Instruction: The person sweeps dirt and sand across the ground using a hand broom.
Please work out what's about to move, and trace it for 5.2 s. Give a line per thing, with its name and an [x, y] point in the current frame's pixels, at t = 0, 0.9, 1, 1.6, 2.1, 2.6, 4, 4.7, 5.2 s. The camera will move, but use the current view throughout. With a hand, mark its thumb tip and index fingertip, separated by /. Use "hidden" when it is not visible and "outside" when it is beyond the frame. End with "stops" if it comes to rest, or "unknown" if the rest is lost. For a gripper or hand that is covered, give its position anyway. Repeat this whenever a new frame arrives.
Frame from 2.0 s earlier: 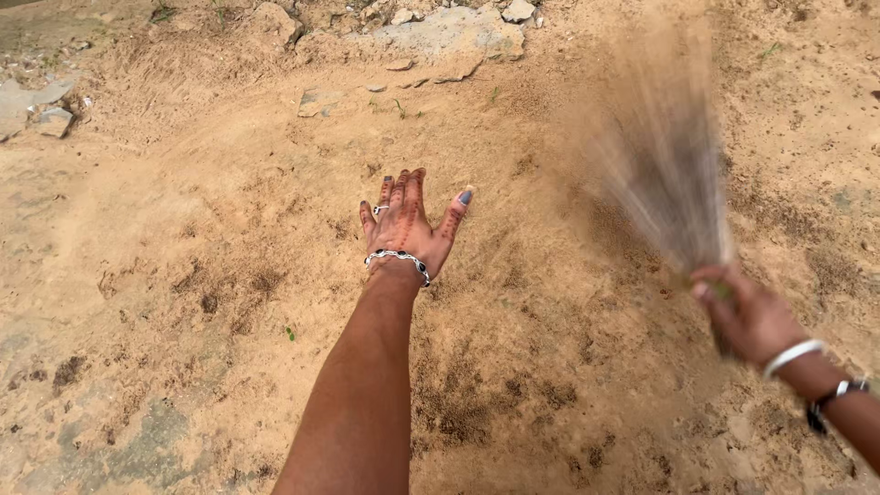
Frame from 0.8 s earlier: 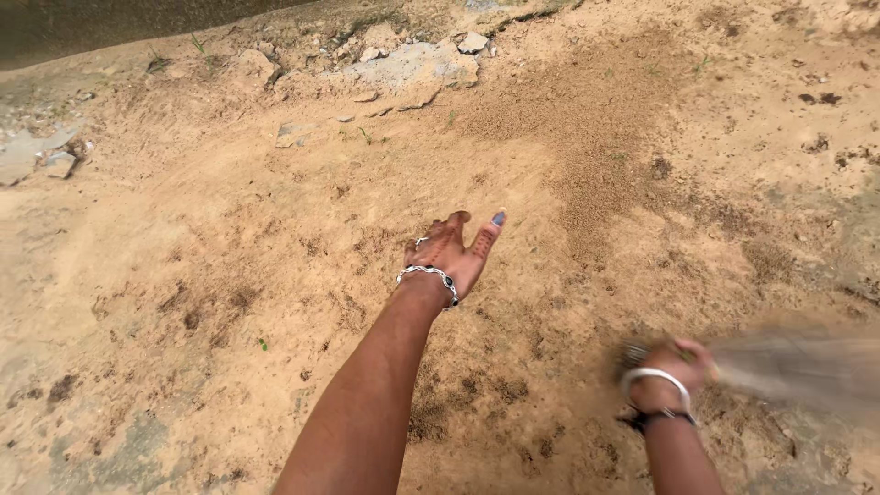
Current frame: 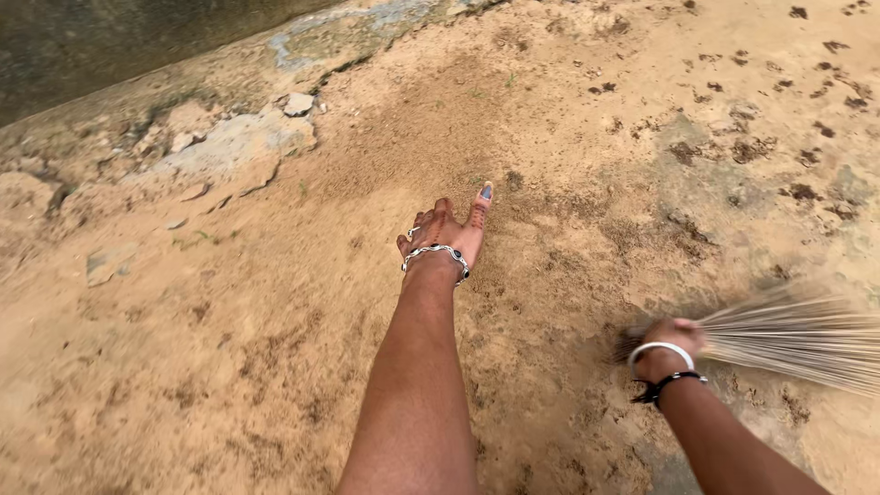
straw hand broom: [763, 340] [473, 171] [532, 201] [459, 139] [507, 167] [537, 261] [823, 295] outside [788, 247]
left hand: [487, 196]/[441, 199] [463, 202]/[424, 185] [448, 203]/[412, 192] [359, 190]/[337, 189] [401, 200]/[372, 196] [369, 196]/[305, 179] [516, 196]/[478, 162] [570, 185]/[518, 162] [687, 184]/[623, 162]
right hand: [648, 312]/[655, 301] [454, 253]/[450, 256] [478, 259]/[486, 253] [423, 224]/[421, 217] [554, 236]/[549, 228] [615, 313]/[592, 302] [752, 325]/[759, 322] [859, 372]/[866, 371] [777, 321]/[767, 316]

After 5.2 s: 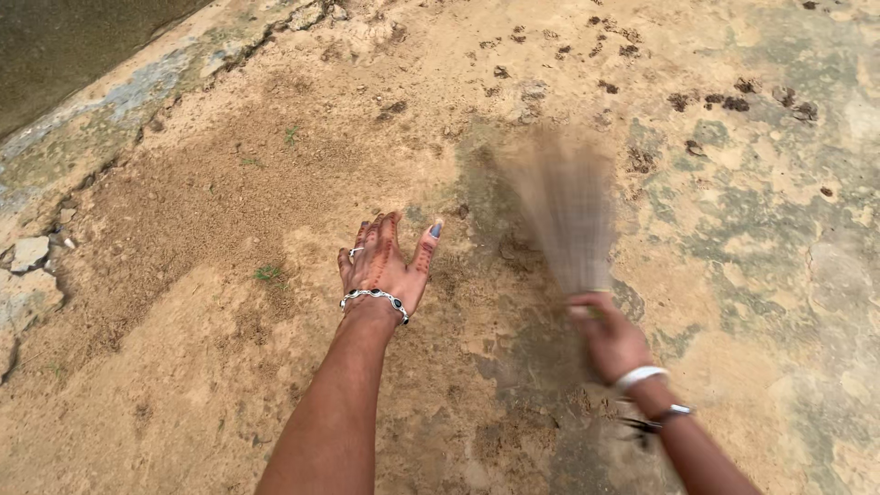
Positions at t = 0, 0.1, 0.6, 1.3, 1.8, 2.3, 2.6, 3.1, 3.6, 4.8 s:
straw hand broom: [572, 241] [715, 256] [573, 234] [616, 214] [851, 210] [694, 175] [817, 182] [652, 144] [510, 176] [434, 211]
left hand: [437, 229]/[386, 211] [434, 232]/[385, 213] [486, 226]/[438, 204] [523, 206]/[479, 183] [508, 203]/[465, 181] [507, 205]/[465, 185] [493, 204]/[449, 187] [479, 202]/[437, 183] [445, 202]/[399, 193] [346, 192]/[318, 192]
right hand: [581, 317]/[576, 311] [684, 317]/[685, 311] [586, 305]/[585, 304] [632, 302]/[627, 292] [805, 254]/[806, 249] [726, 270]/[725, 261] [778, 225]/[781, 217] [672, 222]/[671, 215] [523, 246]/[515, 238] [453, 296]/[451, 289]

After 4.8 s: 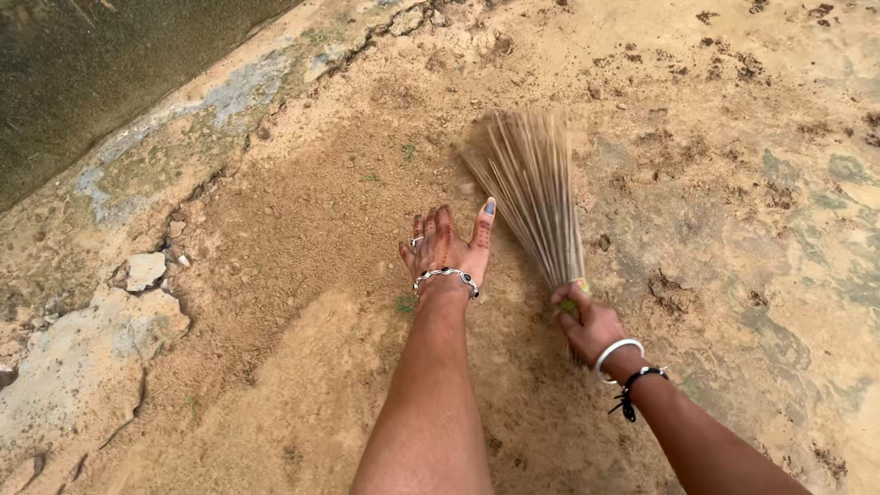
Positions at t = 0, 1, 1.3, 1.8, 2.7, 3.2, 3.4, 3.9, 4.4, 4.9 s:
straw hand broom: [546, 227] [480, 252] [504, 249] [419, 260] [292, 283] [340, 260] [388, 214] [392, 240] [375, 290] [398, 260]
left hand: [488, 208]/[439, 205] [382, 237]/[344, 233] [330, 243]/[296, 243] [284, 246]/[253, 252] [238, 275]/[212, 287] [204, 281]/[167, 299] [201, 280]/[169, 298] [216, 265]/[188, 283] [207, 268]/[174, 286] [214, 260]/[184, 280]
right hand: [566, 315]/[561, 307] [470, 328]/[470, 317] [467, 334]/[472, 318] [386, 354]/[387, 340] [293, 383]/[324, 337] [398, 315]/[406, 287] [425, 283]/[444, 263] [420, 306]/[448, 285] [453, 324]/[443, 291] [467, 289]/[468, 260]

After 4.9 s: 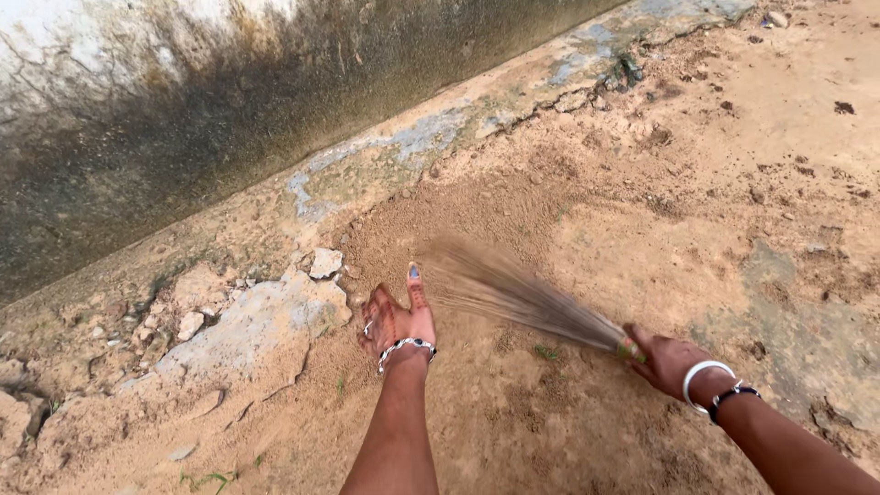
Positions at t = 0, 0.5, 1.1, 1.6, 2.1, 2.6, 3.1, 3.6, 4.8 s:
straw hand broom: [550, 308] [554, 354] [464, 316] [441, 381] [511, 294] [584, 281] [583, 283] [553, 296] [526, 308]
left hand: [412, 274]/[374, 285] [414, 271]/[378, 281] [405, 275]/[368, 284] [402, 281]/[362, 285] [407, 280]/[369, 285] [423, 276]/[387, 284] [428, 277]/[391, 285] [434, 278]/[395, 288] [443, 266]/[403, 277]
right hand: [623, 355]/[625, 324] [505, 408]/[526, 405] [448, 404]/[475, 388] [500, 440]/[505, 412] [565, 370]/[571, 341] [580, 359]/[603, 341] [566, 358]/[587, 349] [555, 377]/[576, 360] [569, 382]/[580, 347]

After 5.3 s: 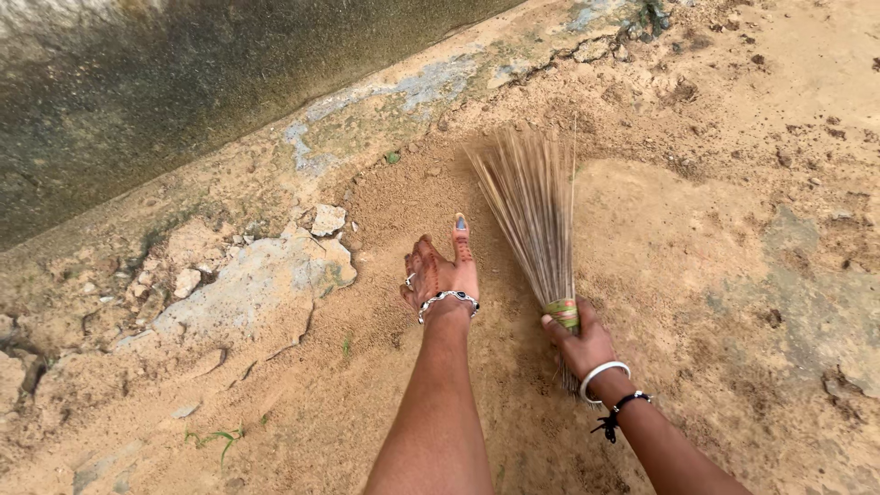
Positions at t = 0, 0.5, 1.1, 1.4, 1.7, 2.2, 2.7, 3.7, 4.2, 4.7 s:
straw hand broom: [542, 241] [585, 245] [622, 139] [659, 110] [662, 87] [821, 56] outside [813, 247] [748, 222] [686, 232]
left hand: [460, 231]/[419, 236] [467, 222]/[424, 232] [441, 216]/[444, 244] [420, 228]/[481, 249] [452, 228]/[513, 255] [598, 201]/[673, 208] [699, 190]/[684, 222] [524, 223]/[500, 234] [501, 223]/[488, 241] [506, 213]/[480, 230]
right hand: [557, 318]/[585, 298] [592, 323]/[612, 311] [557, 236]/[569, 222] [538, 207]/[548, 174] [551, 224]/[571, 186] [700, 191]/[745, 148] [874, 270]/[878, 269] [763, 301]/[770, 332] [706, 275]/[715, 302] [635, 291]/[645, 309]

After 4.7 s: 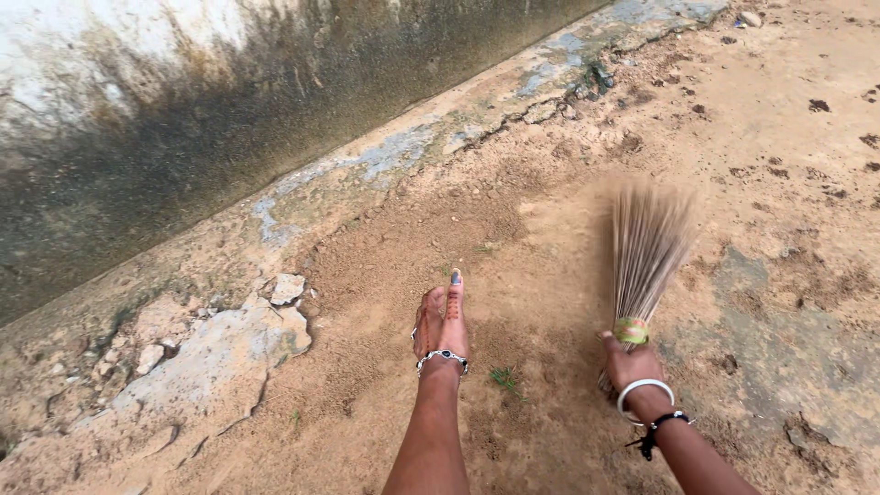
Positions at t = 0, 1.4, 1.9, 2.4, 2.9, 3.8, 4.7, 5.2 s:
straw hand broom: [642, 275] [481, 312] [548, 274] [688, 281] [717, 339] outside outside outside
left hand: [459, 277]/[440, 291] [437, 265]/[412, 272] [466, 256]/[434, 265] [570, 280]/[518, 272] [610, 320]/[545, 299] outside outside outside
right hand: [601, 338]/[615, 354] [488, 400]/[508, 389] [578, 361]/[601, 358] [734, 380]/[770, 362] [800, 449]/[811, 419] outside outside outside

